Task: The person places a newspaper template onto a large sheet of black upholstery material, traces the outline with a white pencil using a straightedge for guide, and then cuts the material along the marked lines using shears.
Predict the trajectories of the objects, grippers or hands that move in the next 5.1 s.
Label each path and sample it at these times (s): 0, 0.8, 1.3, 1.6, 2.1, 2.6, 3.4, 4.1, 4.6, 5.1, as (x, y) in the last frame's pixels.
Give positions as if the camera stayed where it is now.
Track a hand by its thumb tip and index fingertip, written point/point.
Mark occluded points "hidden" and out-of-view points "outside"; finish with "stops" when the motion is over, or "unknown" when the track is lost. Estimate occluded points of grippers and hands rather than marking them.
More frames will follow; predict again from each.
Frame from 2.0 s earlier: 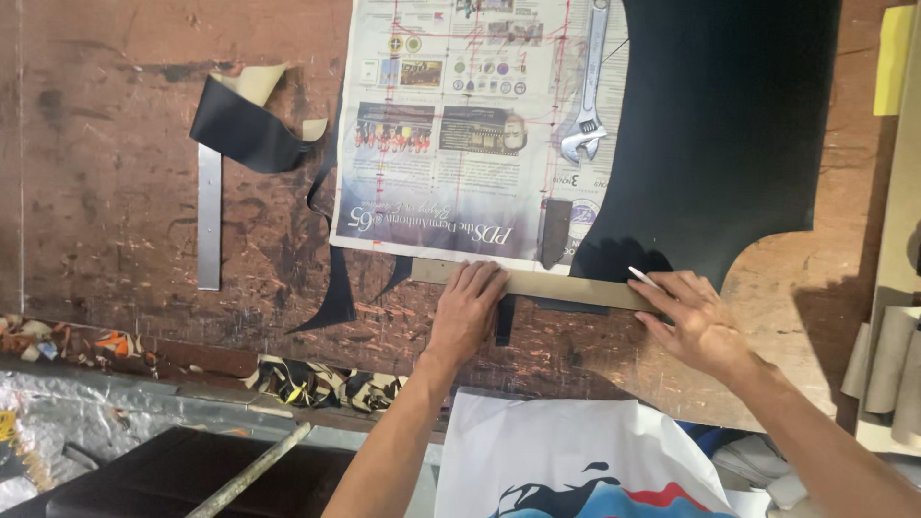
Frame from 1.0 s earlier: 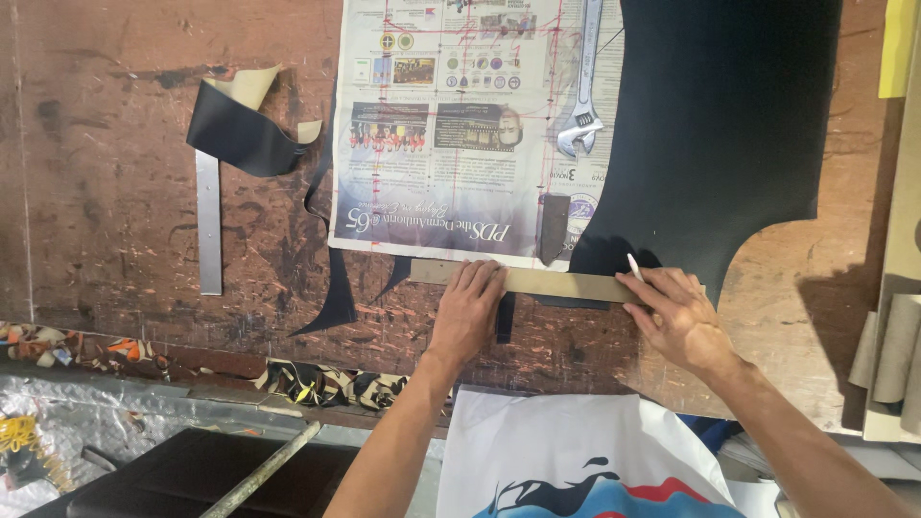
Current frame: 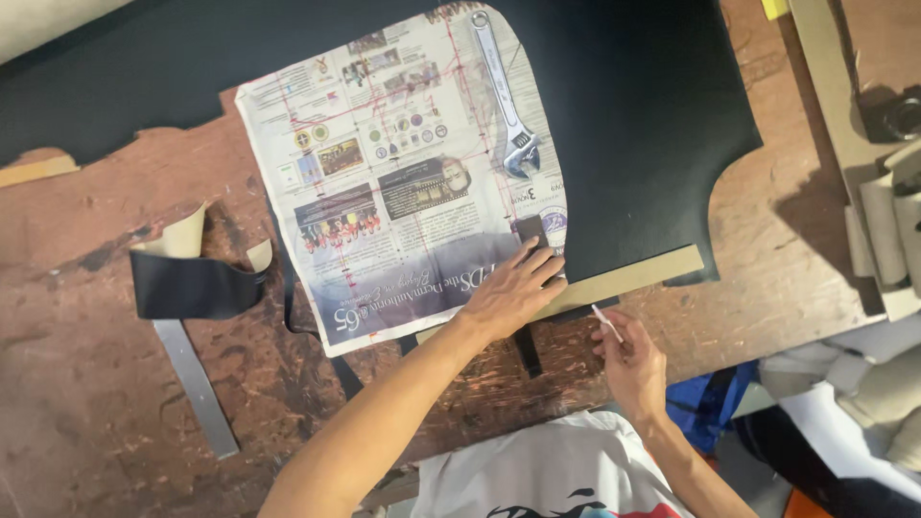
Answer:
short tan cardboard straightedge: (571, 296) (574, 284) (569, 294) (534, 313) (548, 330) (730, 133) (737, 114) stops
white marking pencil: (606, 322) (601, 303) (497, 367) (594, 292) (601, 289) (773, 176) (755, 123) stops
red-handled shears: hidden hidden hidden hidden hidden hidden hidden hidden (672, 393) (627, 376)
left hand: (541, 295)/(561, 277) (555, 290)/(584, 289) (544, 293)/(579, 290) (501, 311)/(541, 282) (420, 400)/(423, 366) (403, 376)/(382, 348) (412, 377)/(381, 358) (572, 273)/(572, 249) (577, 279)/(576, 239) (577, 289)/(572, 241)
right hand: (604, 329)/(604, 314) (615, 322)/(603, 312) (493, 377)/(501, 351) (590, 320)/(591, 289) (608, 316)/(606, 305) (734, 176)/(747, 165) (734, 114)/(737, 94) (860, 193)/(861, 164) (694, 442)/(678, 418) (621, 426)/(626, 409)

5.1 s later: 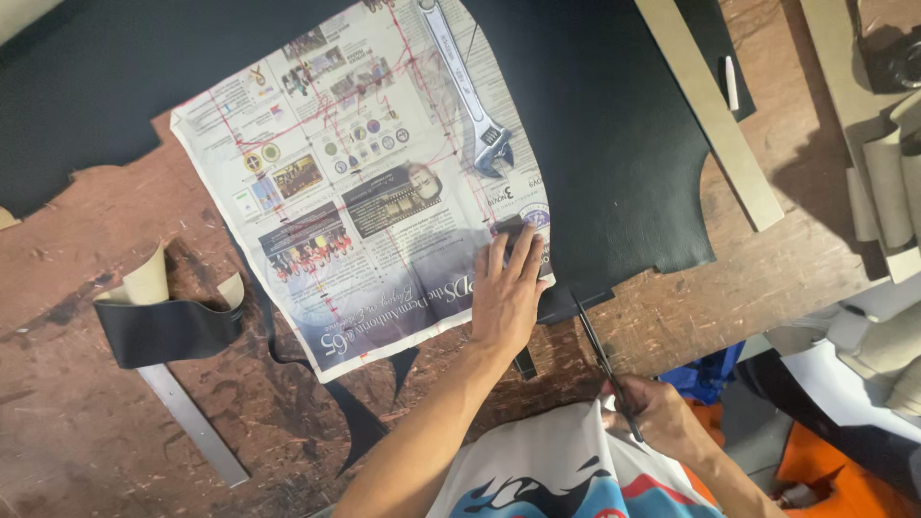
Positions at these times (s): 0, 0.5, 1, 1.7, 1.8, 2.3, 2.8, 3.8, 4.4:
red-handled shears: (606, 364) (602, 366) (593, 355) (581, 348) (580, 347) (569, 344) (562, 334) (561, 299) (567, 280)
right hand: (601, 418)/(607, 397) (595, 416)/(602, 398) (585, 407)/(593, 389) (567, 399)/(576, 392) (564, 397)/(572, 385) (546, 387)/(556, 379) (536, 375)/(546, 365) (538, 347)/(543, 334) (549, 329)/(552, 313)

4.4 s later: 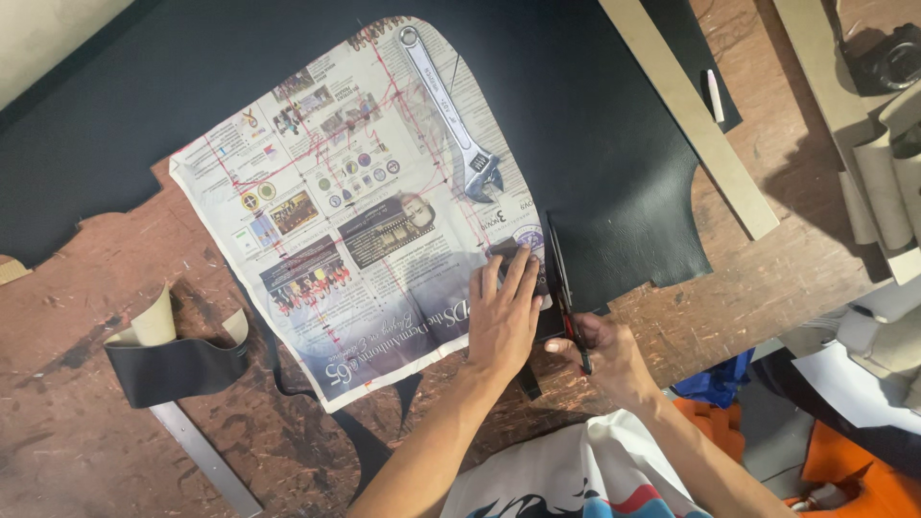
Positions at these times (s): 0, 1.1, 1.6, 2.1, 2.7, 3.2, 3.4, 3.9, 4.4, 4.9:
red-handled shears: (567, 296) (567, 257) (577, 265) (574, 263) (572, 266) (573, 262) (573, 260) (573, 260) (575, 260) (576, 253)
left hand: (539, 298)/(529, 260) (511, 234)/(506, 204) (477, 77)/(437, 27) (460, 68)/(459, 56) (471, 67)/(448, 60) (481, 76)/(462, 70) (471, 71)/(464, 73) (465, 62)/(459, 64) (466, 62)/(456, 64) (466, 59)/(450, 58)
right hand: (552, 347)/(554, 330) (553, 309)/(559, 297) (564, 312)/(571, 300) (561, 312)/(568, 301) (559, 314)/(567, 303) (560, 312)/(568, 298) (560, 312)/(568, 299) (560, 311)/(567, 299) (563, 312)/(571, 300) (564, 302)/(575, 285)

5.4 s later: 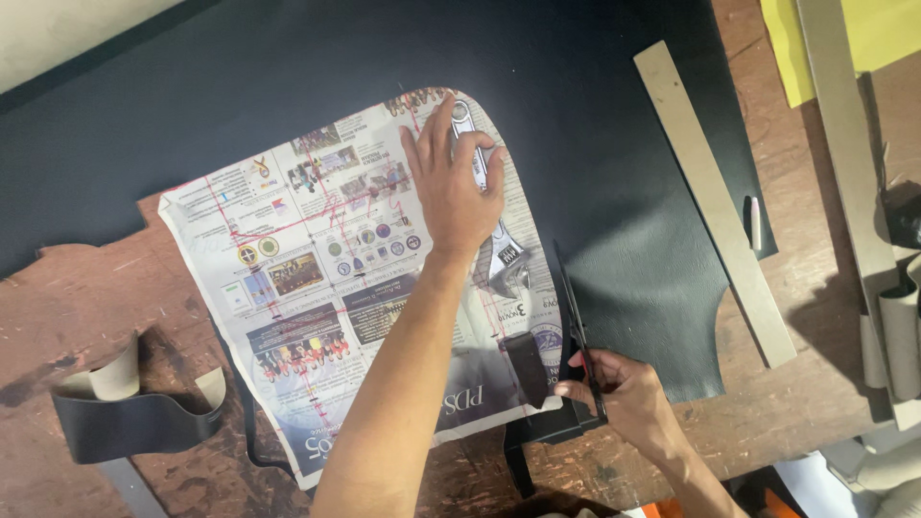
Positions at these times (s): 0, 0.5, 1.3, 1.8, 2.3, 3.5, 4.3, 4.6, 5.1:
red-handled shears: (581, 338) (569, 313) (556, 271) (551, 246) (547, 226) (535, 175) (542, 148) (538, 137) (543, 117)
left hand: (503, 153)/(489, 151) (498, 152)/(484, 152) (494, 155)/(481, 149) (495, 156)/(480, 150) (492, 157)/(480, 151) (489, 164)/(475, 153) (489, 170)/(474, 158) stops
right hand: (564, 387)/(573, 369) (553, 369)/(561, 353) (547, 331)/(554, 316) (541, 304)/(547, 289) (541, 283)/(547, 272) (545, 235)/(549, 223) (572, 207)/(576, 194) (574, 196)/(582, 178) (589, 173)/(585, 147)

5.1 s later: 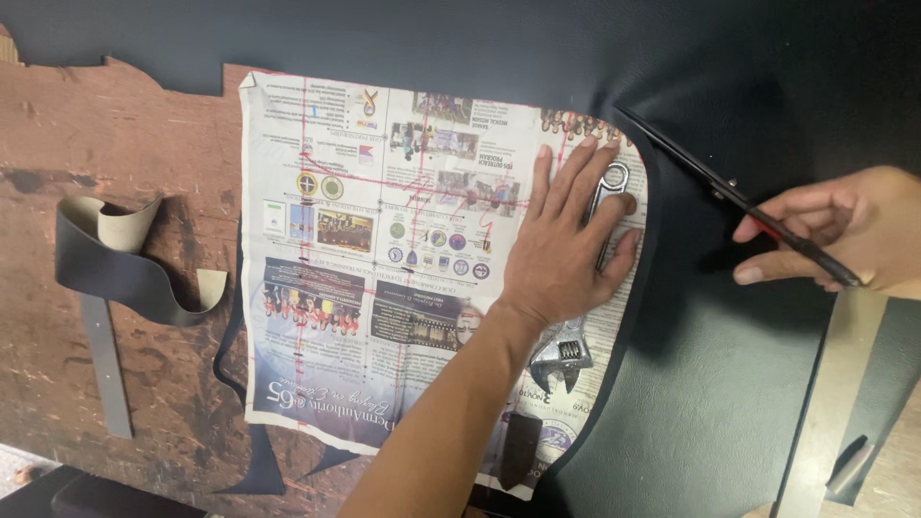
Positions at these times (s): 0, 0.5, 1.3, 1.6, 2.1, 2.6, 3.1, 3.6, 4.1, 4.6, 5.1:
short tan cardboard straightedge: (830, 417) (830, 417) (830, 417) (830, 417) (830, 417) (830, 417) (830, 417) (830, 417) (847, 390) (846, 370) (855, 393)
white marking pencil: (850, 468) (850, 468) (850, 468) (850, 468) (850, 468) outside (903, 509) outside outside outside outside
red-handled shears: (741, 201) (747, 168) (737, 135) (720, 123) outside outside stops
silver adjustable wrench: (587, 276) (587, 276) (587, 276) (587, 276) (587, 276) (607, 245) (743, 327) (726, 364) stops
dark rectangular weight: (520, 450) (520, 450) (520, 450) (520, 450) (520, 450) (520, 450) (520, 450) (537, 431) (554, 412) (692, 512) (672, 508)
left hand: (633, 236)/(628, 212) (631, 234)/(627, 213) (634, 234)/(632, 216) (635, 228)/(629, 208) (650, 228)/(640, 174) (631, 232)/(601, 167) (767, 331)/(794, 261) (600, 394)/(590, 340) (575, 406)/(555, 368) outside/(716, 492) (541, 459)/(544, 443)
right hand: (743, 281)/(755, 245) (757, 233)/(760, 193) (756, 199)/(758, 156) (749, 212)/(758, 163) outside (893, 438)/outside (837, 482)/(878, 451) outside/(844, 513) (772, 504)/(824, 504) (773, 497)/(827, 501) (728, 505)/(749, 478)

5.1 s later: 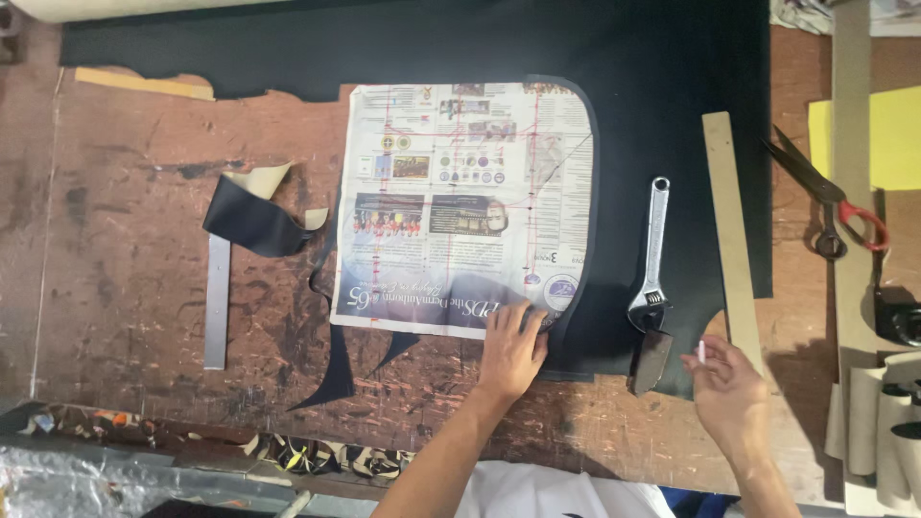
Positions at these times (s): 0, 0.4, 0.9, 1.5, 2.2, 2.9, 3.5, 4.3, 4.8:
white marking pencil: (702, 351) (657, 363) (642, 369) (560, 353) (532, 353) (549, 350) hidden hidden hidden
red-handled shears: (830, 194) (830, 194) (830, 194) (830, 194) (830, 194) (830, 194) (830, 194) (830, 194) (797, 238)
newspaper template: (465, 206) (462, 200) (449, 202) (396, 190) (378, 219) stops
long tan cardboard strip: (852, 187) (852, 187) (852, 187) (852, 187) (852, 187) (852, 187) (852, 187) (910, 263) outside
left hand: (545, 339)/(544, 311) (538, 333)/(535, 325) (460, 277)/(451, 274) (328, 290)/(333, 295) (518, 363)/(523, 313) (522, 368)/(528, 305) (532, 379)/(536, 308) (542, 380)/(545, 309) (539, 367)/(550, 315)
right hand: (696, 367)/(703, 341) (651, 370)/(650, 352) (638, 376)/(634, 357) (563, 362)/(556, 346) (543, 363)/(528, 343) (559, 358)/(555, 348) (857, 323)/(897, 314) (909, 326)/(920, 329) outside

